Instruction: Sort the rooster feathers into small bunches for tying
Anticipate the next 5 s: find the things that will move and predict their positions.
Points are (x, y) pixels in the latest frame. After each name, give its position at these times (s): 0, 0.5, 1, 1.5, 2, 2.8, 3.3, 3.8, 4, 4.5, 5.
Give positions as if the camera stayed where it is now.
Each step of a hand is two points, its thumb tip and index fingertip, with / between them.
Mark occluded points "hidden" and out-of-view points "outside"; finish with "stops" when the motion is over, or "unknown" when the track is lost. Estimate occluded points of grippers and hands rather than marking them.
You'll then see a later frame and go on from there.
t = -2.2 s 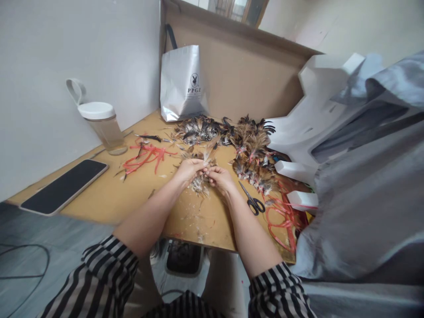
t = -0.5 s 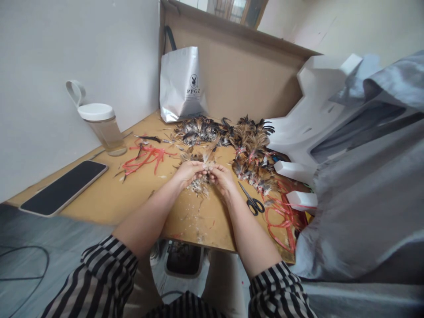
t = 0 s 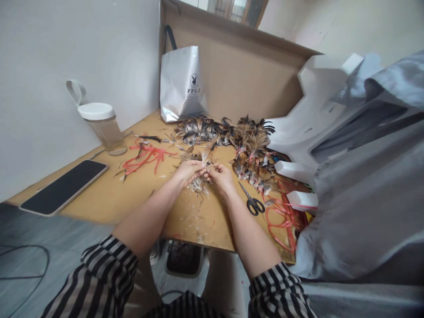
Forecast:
bunch of brown and black rooster feathers: (205, 156) (205, 156) (204, 156) (206, 156) (209, 157) (210, 160) (211, 160) (211, 157) (206, 152) (200, 147) (202, 149)
right hand: (206, 169)/(210, 168) (207, 167)/(209, 169) (206, 168)/(207, 171) (212, 165)/(215, 170) (210, 166)/(214, 172) (211, 165)/(216, 170) (211, 164)/(214, 169) (211, 165)/(213, 168) (218, 164)/(218, 164) (222, 170)/(222, 173) (217, 172)/(217, 174)

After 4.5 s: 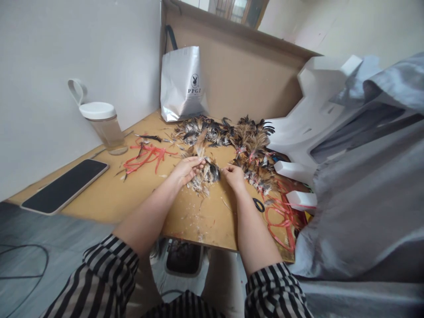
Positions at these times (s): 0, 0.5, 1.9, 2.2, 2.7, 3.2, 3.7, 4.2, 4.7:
bunch of brown and black rooster feathers: (200, 147) (202, 149) (206, 152) (201, 149) (200, 149) (208, 158) (210, 158) (205, 154) (209, 156)
pale brown feather: hidden hidden hidden hidden (211, 162) (218, 161) (221, 160) (216, 159) hidden
left hand: (203, 160)/(203, 160) (205, 162)/(205, 162) (207, 165)/(207, 166) (203, 161)/(204, 161) (203, 162)/(204, 161) (209, 169)/(210, 169) (210, 170)/(210, 171) (207, 165)/(208, 162) (210, 166)/(210, 164)
right hand: (222, 169)/(222, 173) (217, 171)/(217, 174) (214, 164)/(214, 167) (209, 171)/(210, 175) (211, 166)/(212, 169) (221, 161)/(220, 164) (222, 160)/(222, 163) (217, 161)/(217, 163) (212, 163)/(212, 165)

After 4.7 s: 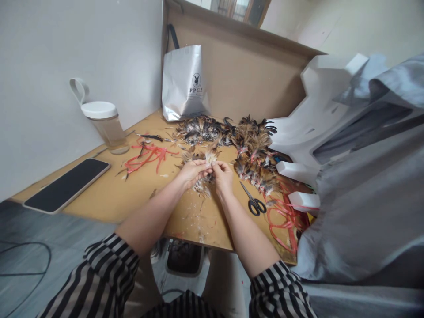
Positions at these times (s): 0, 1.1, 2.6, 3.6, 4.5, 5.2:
bunch of brown and black rooster feathers: (211, 155) (208, 154) (203, 153) (208, 155) (211, 156) (201, 150)
curved dark feather: hidden hidden (219, 167) (219, 156) (218, 158) hidden
left hand: (211, 166)/(211, 164) (212, 166)/(212, 167) (208, 164)/(209, 163) (210, 168)/(212, 166) (214, 171)/(214, 172) (208, 163)/(208, 164)
right hand: (214, 163)/(213, 165) (213, 165)/(212, 163) (224, 171)/(225, 175) (218, 165)/(216, 166) (216, 164)/(218, 168) (218, 173)/(222, 180)

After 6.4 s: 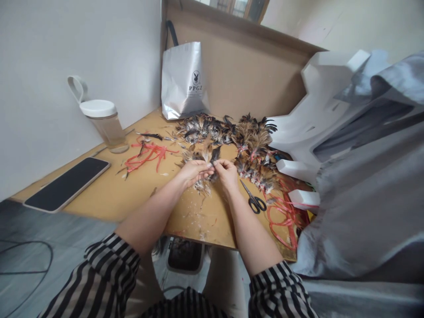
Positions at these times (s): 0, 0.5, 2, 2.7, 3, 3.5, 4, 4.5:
left hand: (212, 165)/(212, 167) (214, 166)/(213, 168) (209, 163)/(208, 164) (212, 167)/(211, 167) (213, 168)/(211, 168) (214, 166)/(212, 168) (214, 168)/(212, 169) (207, 159)/(206, 160)
right hand: (215, 162)/(215, 164) (215, 161)/(216, 167) (221, 161)/(222, 166) (218, 161)/(219, 164) (217, 161)/(218, 164) (216, 161)/(217, 165) (215, 162)/(215, 166) (223, 166)/(221, 169)

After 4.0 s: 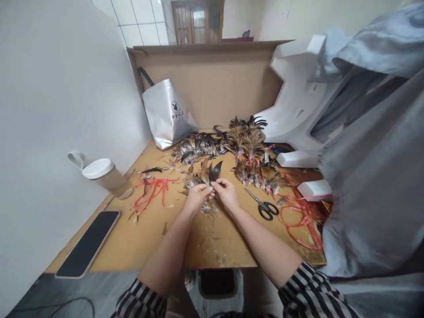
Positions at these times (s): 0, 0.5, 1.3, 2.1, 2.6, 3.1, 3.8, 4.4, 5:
bunch of brown and black rooster feathers: (209, 173) (199, 171) (201, 173) (206, 176) (209, 176) (209, 176) (200, 172) stops
left hand: (214, 188)/(213, 190) (205, 182)/(204, 183) (208, 184)/(207, 185) (210, 188)/(211, 187) (212, 188)/(214, 189) (214, 189)/(215, 191) (207, 183)/(208, 184) stops
right hand: (212, 183)/(215, 186) (223, 182)/(223, 184) (221, 182)/(223, 183) (214, 184)/(212, 182) (215, 181)/(217, 183) (213, 184)/(215, 185) (222, 187)/(223, 188) (223, 186)/(221, 185) (222, 184)/(220, 182)

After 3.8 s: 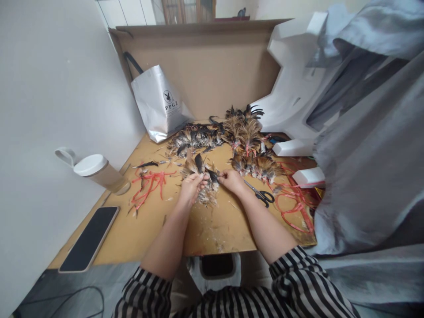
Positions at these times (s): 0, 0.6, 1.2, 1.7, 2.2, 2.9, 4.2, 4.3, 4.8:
bunch of brown and black rooster feathers: (197, 164) (198, 165) (198, 166) (199, 166) (203, 167) (206, 168) (198, 165) stops
left hand: (205, 176)/(205, 177) (205, 176)/(205, 178) (206, 177)/(206, 178) (206, 177)/(207, 178) (209, 179)/(210, 179) (211, 180)/(212, 182) (204, 175)/(205, 176) stops
right hand: (220, 178)/(220, 180) (220, 178)/(218, 177) (219, 176)/(217, 174) (217, 171)/(215, 173) (210, 173)/(210, 178) (211, 175)/(214, 179) (217, 182)/(221, 184) (219, 182)/(220, 184) (220, 175)/(219, 176)

